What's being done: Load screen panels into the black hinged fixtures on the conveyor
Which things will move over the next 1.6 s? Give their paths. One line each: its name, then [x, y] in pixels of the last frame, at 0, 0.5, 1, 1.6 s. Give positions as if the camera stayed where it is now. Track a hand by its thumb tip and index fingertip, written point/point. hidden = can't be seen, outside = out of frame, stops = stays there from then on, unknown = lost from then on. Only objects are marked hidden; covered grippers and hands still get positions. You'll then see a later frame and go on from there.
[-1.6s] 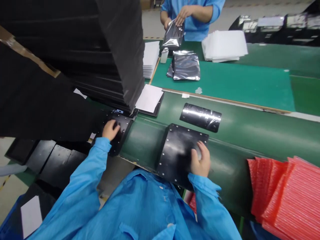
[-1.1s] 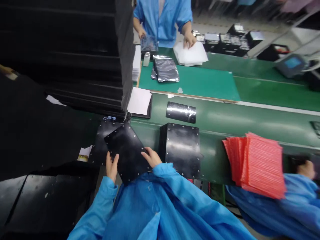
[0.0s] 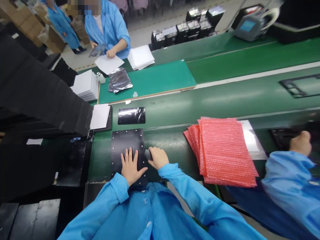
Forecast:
black hinged fixture: [129, 157] [127, 160] [115, 164] [112, 166]
small flat gray pry tool: [148, 154] [164, 152] [164, 152] hidden
left hand: [145, 166]/[137, 150] [110, 168]/[107, 148] [114, 155]/[114, 147] [111, 156]/[113, 149]
right hand: [148, 158]/[148, 151] [145, 151]/[146, 144] [138, 160]/[138, 151] [138, 150]/[142, 144]

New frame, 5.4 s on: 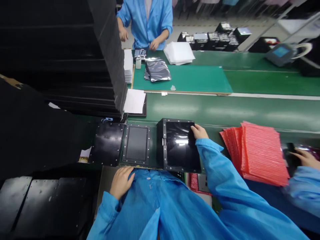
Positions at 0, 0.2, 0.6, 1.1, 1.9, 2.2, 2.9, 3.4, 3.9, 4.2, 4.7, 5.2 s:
black hinged fixture: [178, 145] [177, 144] [175, 145] [171, 150] [180, 149] [182, 151] [178, 149] [178, 149] [184, 153] [186, 148] [184, 145] [184, 145]
black hinged fixture: [107, 143] [107, 143] [107, 143] [107, 143] [107, 143] [107, 143] [107, 143] [107, 143] [107, 143] [107, 143] [110, 144] [124, 154]
glossy black screen panel: [181, 145] [181, 144] [182, 144] [174, 150] [185, 148] [189, 149] [181, 147] [183, 146] hidden hidden hidden hidden
left hand: [133, 173]/[135, 168] [141, 170]/[142, 165] [169, 161]/[159, 146] [164, 153]/[155, 144] [180, 143]/[173, 134] [187, 179]/[187, 174] [146, 161]/[143, 149] [142, 150]/[134, 143] [197, 181]/[193, 164] [197, 174]/[191, 158] [104, 144]/[95, 142] [111, 156]/[109, 153]
right hand: [190, 126]/[188, 125] [190, 137]/[192, 132] [198, 163]/[193, 156] [188, 162]/[188, 149] [190, 124]/[187, 120] [190, 125]/[187, 119] [182, 139]/[175, 132] [186, 179]/[175, 167] [195, 151]/[185, 148] [213, 147]/[204, 144] [158, 148]/[154, 146] [138, 151]/[140, 152]

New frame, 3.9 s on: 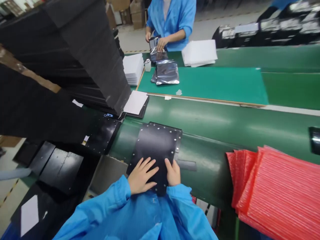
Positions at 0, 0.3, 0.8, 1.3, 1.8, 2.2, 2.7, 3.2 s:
black hinged fixture: [156, 157] [162, 153] [162, 150] [162, 150] hidden hidden hidden hidden
black hinged fixture: [102, 135] [102, 135] [103, 134] [111, 145] [158, 149] [159, 151] [156, 151] [155, 154]
small flat gray pry tool: [187, 165] [187, 165] [187, 165] [187, 165] [187, 165] [184, 161] [176, 156] [193, 152]
left hand: [155, 185]/[160, 169] [162, 180]/[163, 164] [98, 133]/[93, 130] [100, 143]/[101, 142] [141, 143]/[142, 139] [176, 168]/[171, 150] [175, 170]/[171, 149] [141, 147]/[139, 134]
right hand: [164, 157]/[161, 153] [183, 158]/[181, 154] [130, 145]/[131, 143] [118, 145]/[122, 146] [178, 173]/[185, 166] [184, 163]/[187, 156] [185, 162]/[181, 154] [170, 153]/[177, 144]

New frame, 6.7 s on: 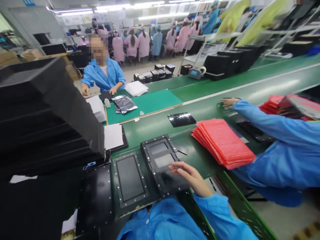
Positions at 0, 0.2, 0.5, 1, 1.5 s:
glossy black screen panel: [182, 119] [182, 119] [185, 118] [182, 120] [171, 165]
right hand: [177, 168]/[172, 165] [190, 136]/[187, 135] [186, 122]/[185, 123] [187, 122]/[187, 122] [180, 160]/[176, 154]

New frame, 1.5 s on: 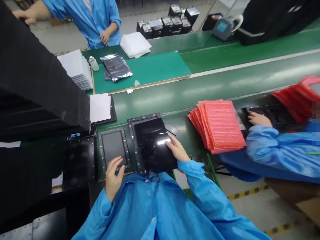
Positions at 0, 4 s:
glossy black screen panel: [155, 145] [148, 143]
left hand: [122, 165]/[123, 160] [112, 153]/[109, 148]
right hand: [165, 141]/[163, 134] [155, 173]/[148, 162]

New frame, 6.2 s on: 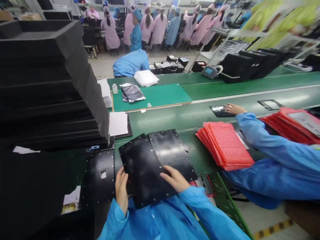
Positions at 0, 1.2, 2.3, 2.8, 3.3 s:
black hinged fixture: [145, 170] [175, 157] [171, 160] [161, 162] hidden
glossy black screen panel: hidden hidden [171, 158] [176, 158] [179, 157]
small flat gray pry tool: [186, 149] [184, 156] [187, 152] stops
right hand: [157, 173]/[156, 169] [190, 157]/[186, 152] [183, 157]/[179, 145] [193, 147]/[182, 150] [188, 152]/[178, 152]

